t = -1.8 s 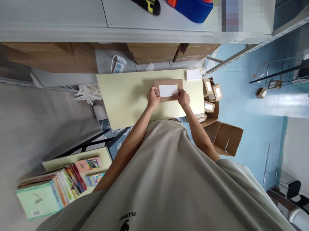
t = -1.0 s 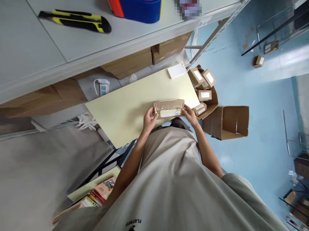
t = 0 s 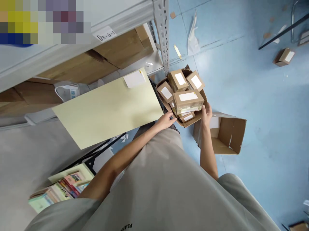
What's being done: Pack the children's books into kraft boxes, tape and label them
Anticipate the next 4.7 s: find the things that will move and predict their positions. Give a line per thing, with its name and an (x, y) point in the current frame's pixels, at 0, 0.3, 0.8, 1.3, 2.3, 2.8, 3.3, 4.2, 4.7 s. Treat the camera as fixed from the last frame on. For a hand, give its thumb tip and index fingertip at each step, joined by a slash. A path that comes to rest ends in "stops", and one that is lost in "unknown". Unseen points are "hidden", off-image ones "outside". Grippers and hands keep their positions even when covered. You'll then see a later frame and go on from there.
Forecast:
small labeled kraft box: (188, 101) (180, 106) (180, 106) hidden hidden hidden hidden hidden hidden
light green book: (41, 203) (41, 203) (41, 203) (41, 203) (47, 207) (56, 198) (58, 195) (82, 171) (68, 142)
left hand: (178, 119)/(176, 116) (163, 115)/(163, 114) (128, 126)/(133, 124) (65, 196)/(73, 184) (57, 216)/(63, 213) (61, 209)/(62, 209) (68, 204)/(66, 204) (73, 189)/(86, 178) (81, 157)/(77, 150)
right hand: (204, 105)/(206, 100) (196, 103)/(195, 99) (148, 106)/(150, 103) (62, 182)/(71, 170) (33, 210)/(44, 198) (39, 200)/(46, 191) (38, 201)/(50, 188) (56, 179)/(66, 165) (54, 149)/(74, 140)

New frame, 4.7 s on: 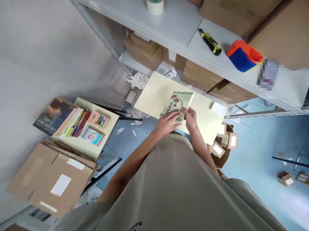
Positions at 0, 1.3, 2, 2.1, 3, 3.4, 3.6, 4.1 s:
light green book: (177, 106) (216, 86) (207, 95) (206, 98) (220, 90) (210, 95) (214, 94) (204, 96)
left hand: (182, 123)/(182, 116) (190, 92)/(187, 94) (194, 110)/(194, 103) (190, 102)/(184, 95) (195, 95)/(189, 96) (189, 99)/(186, 92) (190, 98)/(186, 99) (179, 90)/(179, 101)
right hand: (181, 105)/(181, 108) (207, 97)/(199, 96) (197, 99)/(194, 104) (200, 102)/(196, 104) (208, 104)/(206, 98) (211, 102)/(205, 99) (212, 103)/(205, 106) (212, 99)/(199, 106)

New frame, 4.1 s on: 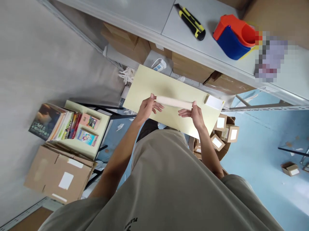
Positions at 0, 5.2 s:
light green book: (174, 103) (145, 84)
left hand: (154, 92)/(161, 101) (80, 85)/(86, 85)
right hand: (194, 99)/(185, 106) (84, 70)/(94, 71)

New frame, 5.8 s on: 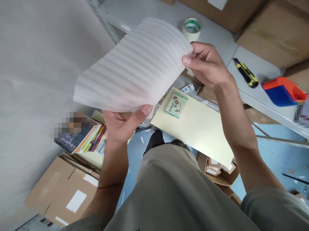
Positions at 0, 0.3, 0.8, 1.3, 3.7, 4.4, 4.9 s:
light green book: (176, 104) (176, 104) (176, 104) (176, 104) (210, 132) (203, 128) (201, 127)
white foam wrap sheet: (135, 67) (219, 117) (204, 124) (194, 127) (188, 123) (188, 123) (193, 123)
left hand: (150, 111)/(141, 97) (247, 142)/(250, 140) (226, 144)/(225, 145) (186, 122)/(181, 112) (213, 126)/(205, 124) (204, 122)/(198, 123) (204, 120)/(197, 122)
right hand: (181, 59)/(182, 63) (262, 108)/(252, 108) (249, 136)/(241, 132) (225, 142)/(228, 140) (219, 136)/(211, 134) (213, 133)/(211, 135) (222, 139)/(220, 142)

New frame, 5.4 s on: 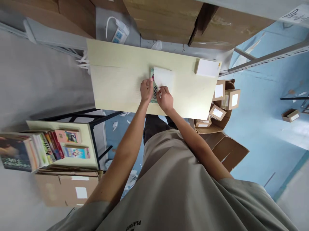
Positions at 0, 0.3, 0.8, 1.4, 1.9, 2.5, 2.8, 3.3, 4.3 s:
light green book: (162, 85) (161, 84) (161, 85) (155, 85) (139, 81) (138, 83) (139, 85) (133, 85) (134, 86)
white foam wrap sheet: (135, 87) (136, 87) (138, 86) (136, 83) (128, 80) (129, 83) (132, 85) (131, 88) (138, 89)
left hand: (155, 78)/(151, 83) (155, 88)/(152, 90) (156, 88)/(153, 90) (163, 98)/(158, 90) (144, 94)/(143, 96) (142, 100)/(146, 107) (129, 93)/(128, 94) (128, 83)/(128, 73) (110, 81)/(115, 71)
right hand: (156, 91)/(155, 91) (157, 96)/(157, 94) (160, 79)/(167, 86) (148, 76)/(155, 71) (131, 74)/(135, 67) (132, 77)/(133, 66) (131, 81)/(129, 68) (135, 84)/(134, 75) (108, 14)/outside

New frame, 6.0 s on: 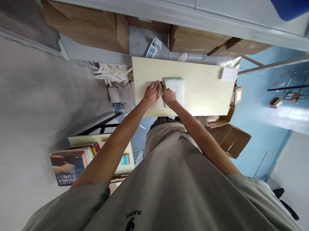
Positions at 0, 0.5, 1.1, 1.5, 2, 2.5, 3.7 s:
light green book: (174, 92) (174, 92) (174, 92) (174, 92) (174, 92) (174, 92) (192, 96)
white foam wrap sheet: (167, 94) (167, 94) (167, 94) (167, 94) (167, 94) (167, 94) (185, 97)
yellow and black utility knife: (163, 89) (165, 101) (170, 109) (191, 76) outside outside outside
left hand: (162, 97)/(162, 83) (162, 98)/(161, 84) (158, 98)/(160, 84) (165, 89)/(166, 86) (212, 21)/(221, 16) (170, 65)/(173, 65) (191, 104)/(187, 100)
right hand: (162, 95)/(165, 85) (168, 108)/(166, 100) (172, 115)/(171, 111) (192, 85)/(193, 73) outside (215, 28)/(207, 16) (193, 97)/(194, 98)

